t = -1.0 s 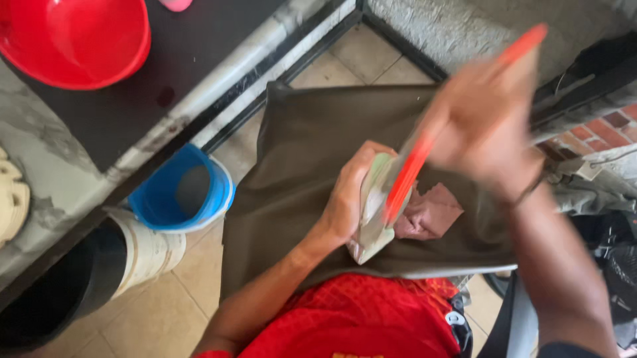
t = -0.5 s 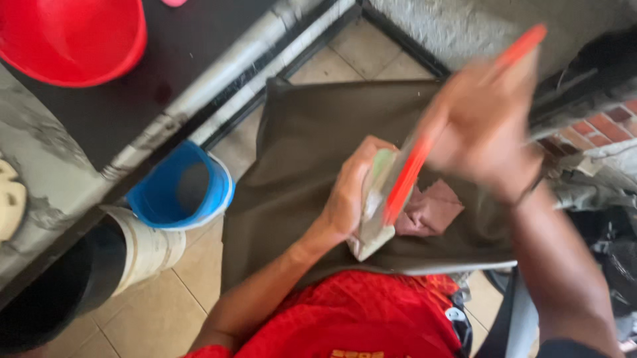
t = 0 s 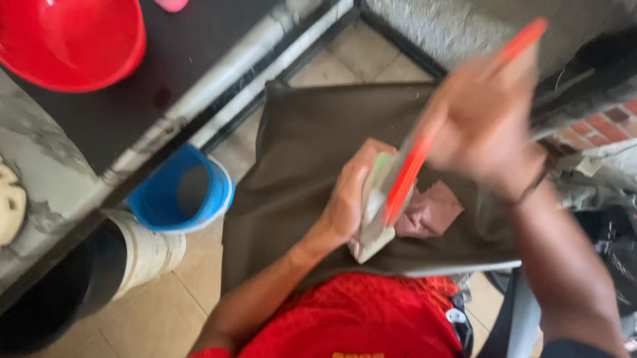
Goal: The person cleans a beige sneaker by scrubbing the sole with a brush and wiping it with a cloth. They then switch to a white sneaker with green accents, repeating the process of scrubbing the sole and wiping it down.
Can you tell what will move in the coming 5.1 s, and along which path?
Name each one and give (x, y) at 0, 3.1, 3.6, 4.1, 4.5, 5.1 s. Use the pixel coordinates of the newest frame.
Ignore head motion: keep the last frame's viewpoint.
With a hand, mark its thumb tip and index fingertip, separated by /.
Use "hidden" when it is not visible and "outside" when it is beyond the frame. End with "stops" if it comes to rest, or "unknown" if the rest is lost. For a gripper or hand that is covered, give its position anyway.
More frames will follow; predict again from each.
white sneaker with green sole: (374, 209) (366, 209) (367, 205) (366, 206) (345, 176) (385, 193)
long red scrub brush: (448, 117) (402, 185) hidden hidden hidden hidden
pink cloth: (430, 212) (430, 212) (430, 212) (430, 212) (413, 204) (372, 198)
left hand: (373, 159)/(397, 172) (364, 161)/(389, 176) (347, 153)/(377, 164) (342, 154)/(372, 162) (311, 117)/(353, 122) (396, 179)/(401, 168)
right hand: (433, 151)/(437, 150) (394, 164)/(413, 171) unknown

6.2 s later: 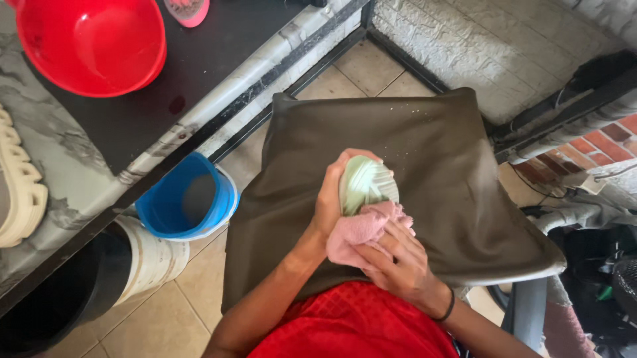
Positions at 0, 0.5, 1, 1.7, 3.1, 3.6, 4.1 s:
white sneaker with green sole: (367, 194) (355, 189) (288, 196) (285, 211) (317, 167) (307, 207) (310, 208)
pink cloth: (366, 233) (351, 243) (353, 204) (320, 173) (533, 244) (568, 259) (447, 163)
left hand: (350, 162)/(378, 170) (326, 150)/(361, 158) (255, 150)/(275, 130) (262, 151)/(286, 145) (272, 98)/(314, 89) (265, 144)/(303, 127) (266, 148)/(305, 133)
right hand: (372, 258)/(364, 248) (374, 270)/(358, 262) (369, 227)/(360, 215) (343, 161)/(337, 160) (527, 289)/(528, 269) (579, 329)/(565, 305) (455, 194)/(444, 178)

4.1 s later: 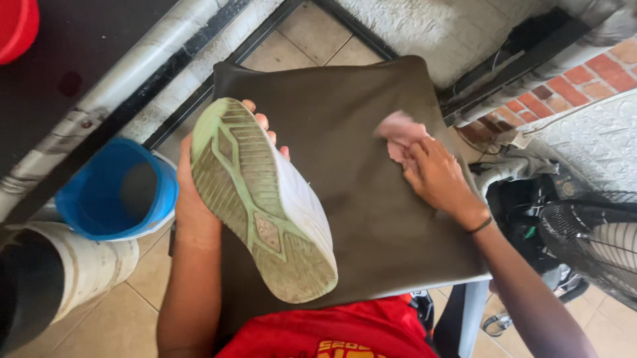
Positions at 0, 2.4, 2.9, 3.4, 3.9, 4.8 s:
white sneaker with green sole: (263, 201) (275, 187) (260, 181) (264, 174) (266, 177) (264, 187)
pink cloth: (402, 136) (250, 201) stops
left hand: (200, 138)/(247, 115) (246, 124)/(280, 136) (239, 121)/(272, 140) (246, 120)/(280, 139) (248, 121)/(281, 140) (244, 126)/(276, 143)
right hand: (411, 167)/(400, 151) (335, 197)/(340, 172) (226, 61)/(228, 41) outside outside outside

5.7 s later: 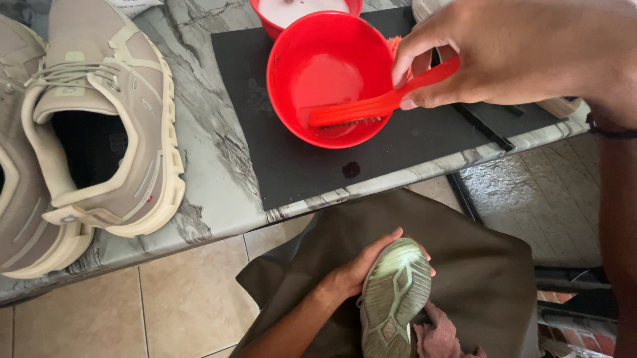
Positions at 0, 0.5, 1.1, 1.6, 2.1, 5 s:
white sneaker with green sole: (394, 300) (396, 301) (463, 342) (464, 330) (447, 314) (455, 301)
long red scrub brush: (388, 101) (429, 93) (557, 331) (553, 347) (550, 306) (520, 308)
left hand: (403, 235)/(427, 265) (399, 241)/(429, 261) (476, 300)/(485, 316) (471, 319)/(487, 322) (465, 309)/(482, 317) (468, 273)/(493, 297)
right hand: (413, 109)/(404, 95) (466, 112)/(462, 75) (574, 337)/(552, 336) (557, 316)/(562, 347) (556, 291)/(609, 323) (503, 296)/(515, 321)

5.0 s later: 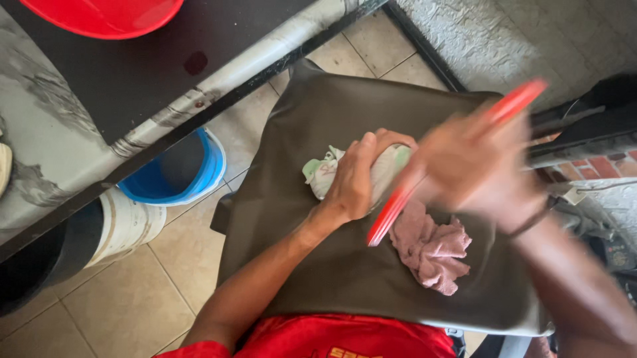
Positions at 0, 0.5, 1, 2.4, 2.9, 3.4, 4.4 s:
white sneaker with green sole: (370, 175) (372, 175) (372, 183) (351, 189) (353, 191) (358, 191) (361, 184)
long red scrub brush: (438, 159) (446, 148) (453, 148) (435, 169) (439, 172) (440, 174) (421, 169)
left hand: (370, 139)/(417, 158) (372, 141)/(418, 157) (375, 164)/(413, 165) (382, 187)/(410, 188) (389, 189)/(410, 192) (384, 185)/(414, 186) (363, 157)/(400, 165)
right hand: (416, 152)/(437, 175) (451, 120)/(476, 146) (449, 129)/(460, 158) (445, 142)/(450, 157) (454, 143)/(463, 159) (445, 145)/(448, 165) (441, 162)/(445, 160)

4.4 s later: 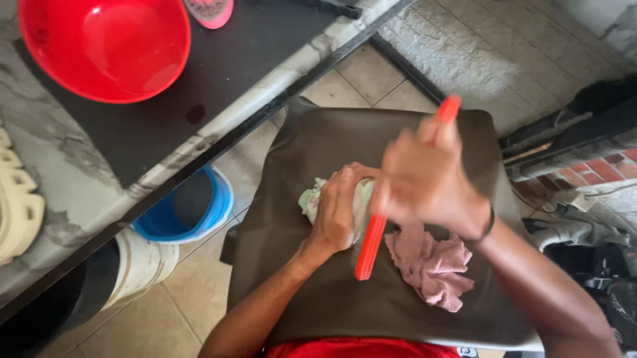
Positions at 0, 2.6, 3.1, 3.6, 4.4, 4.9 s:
long red scrub brush: (398, 187) (411, 160) (416, 152) (422, 145) (452, 60) hidden
left hand: (347, 180)/(384, 185) (342, 158)/(379, 174) (349, 166)/(386, 178) (362, 188)/(388, 182) (336, 181)/(374, 183) (308, 172)/(354, 183)
right hand: (412, 179)/(420, 176) (433, 129)/(439, 155) (404, 169)/(407, 171) (418, 136)/(428, 162) (451, 18)/(483, 51) unknown

